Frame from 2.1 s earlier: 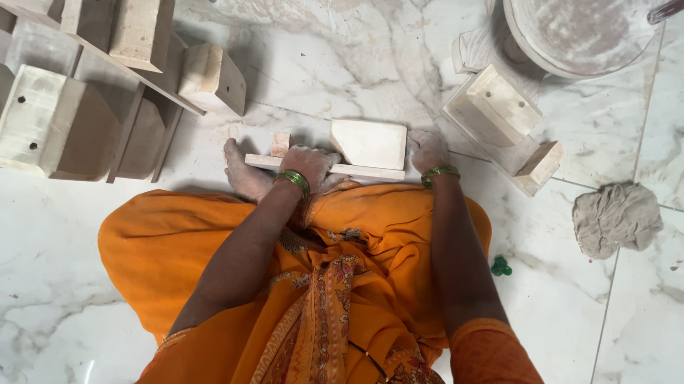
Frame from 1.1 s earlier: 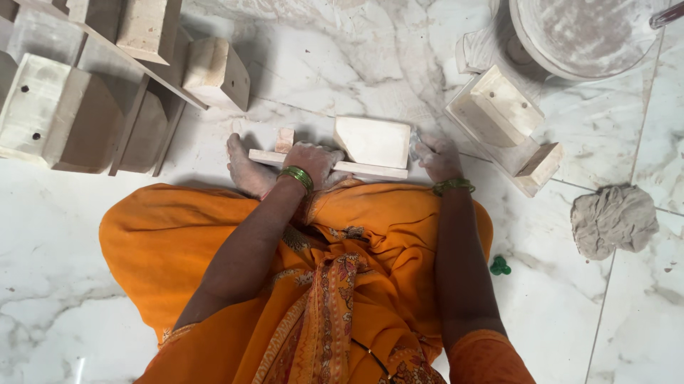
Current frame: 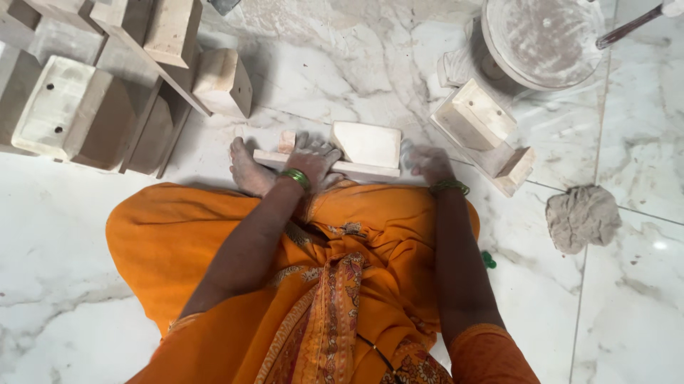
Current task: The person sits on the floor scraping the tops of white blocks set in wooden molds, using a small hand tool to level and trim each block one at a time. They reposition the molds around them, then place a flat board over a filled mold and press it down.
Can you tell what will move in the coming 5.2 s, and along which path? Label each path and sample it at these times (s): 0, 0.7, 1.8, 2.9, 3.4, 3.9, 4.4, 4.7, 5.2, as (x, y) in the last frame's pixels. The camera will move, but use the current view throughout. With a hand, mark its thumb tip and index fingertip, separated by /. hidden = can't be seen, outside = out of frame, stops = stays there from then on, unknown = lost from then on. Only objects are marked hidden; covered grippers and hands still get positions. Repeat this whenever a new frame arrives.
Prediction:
wooden board with attached white blocks: (344, 164) (319, 161) (333, 163) (330, 141) (337, 136) (339, 137) (334, 139) (339, 137) (334, 139)
small gray sandpaper piece: (407, 156) (397, 162) (425, 153) (405, 112) (317, 140) (325, 150) (398, 113) (288, 156) (378, 120)
left hand: (350, 175)/(345, 147) (289, 178)/(271, 129) (288, 161)/(273, 148) (295, 161)/(285, 154) (295, 159)/(282, 153) (294, 159)/(280, 152) (293, 157)/(280, 148) (290, 151)/(275, 138) (292, 153)/(274, 137)
right hand: (407, 152)/(402, 146) (392, 166)/(388, 163) (425, 156)/(420, 153) (405, 109)/(407, 105) (329, 139)/(333, 141) (328, 151)/(317, 138) (390, 116)/(390, 102) (301, 159)/(298, 154) (378, 127)/(377, 110)

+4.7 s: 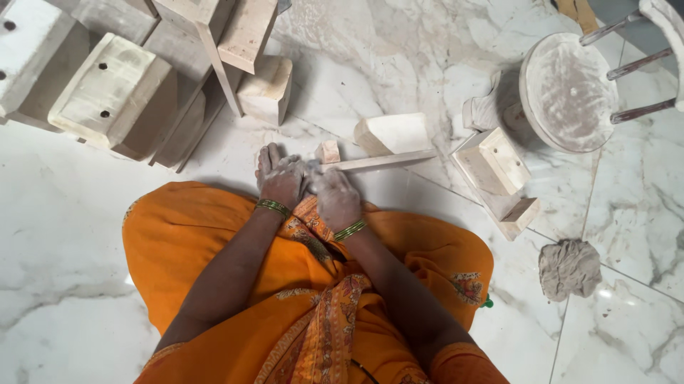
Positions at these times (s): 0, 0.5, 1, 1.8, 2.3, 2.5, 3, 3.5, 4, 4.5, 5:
wooden board with attached white blocks: (371, 161) (366, 163) (365, 163) (366, 162) (368, 161) (367, 160) (364, 159) (386, 163) (374, 163) (365, 155) (362, 158)
small gray sandpaper piece: (313, 170) (407, 150) (408, 145) (431, 148) (322, 171) (407, 159) (429, 170) (430, 171) (438, 171) (429, 173) (423, 135)
left hand: (321, 168)/(305, 151) (323, 170)/(305, 150) (325, 170)/(308, 148) (322, 171)/(306, 151) (323, 167)/(307, 152) (324, 173)/(308, 157) (329, 171)/(305, 148) (347, 183)/(338, 166) (334, 165)/(292, 147) (324, 165)/(288, 144) (326, 168)/(305, 181)
right hand: (325, 175)/(323, 169) (406, 157)/(407, 141) (407, 157)/(407, 137) (427, 157)/(423, 138) (338, 178)/(330, 169) (410, 163)/(409, 152) (434, 165)/(435, 163) (434, 166)/(432, 163) (442, 164)/(442, 158) (429, 165)/(429, 162) (425, 139)/(431, 138)

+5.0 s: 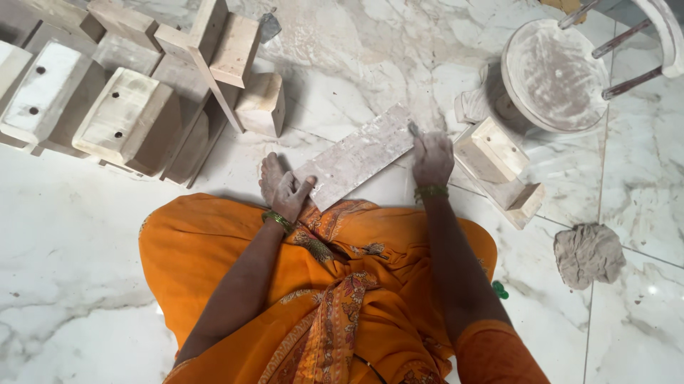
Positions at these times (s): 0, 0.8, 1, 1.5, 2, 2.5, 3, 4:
wooden board with attached white blocks: (356, 158) (355, 152) (358, 149) (353, 151) (353, 150) (355, 150) (352, 149) (363, 171)
small gray sandpaper piece: (414, 131) (388, 123) (321, 145) (421, 131) (364, 128) (376, 127) (294, 167) (398, 152)
left hand: (322, 170)/(304, 185) (314, 168)/(292, 148) (315, 166)/(292, 145) (309, 157)/(294, 136) (325, 167)/(292, 137) (325, 173)/(295, 142) (282, 145)/(285, 136) (321, 184)/(301, 146)
right hand: (416, 135)/(423, 133) (387, 133)/(388, 122) (326, 152)/(326, 143) (415, 130)/(414, 120) (357, 132)/(360, 133) (368, 123)/(377, 120) (304, 179)/(294, 171) (402, 159)/(403, 150)

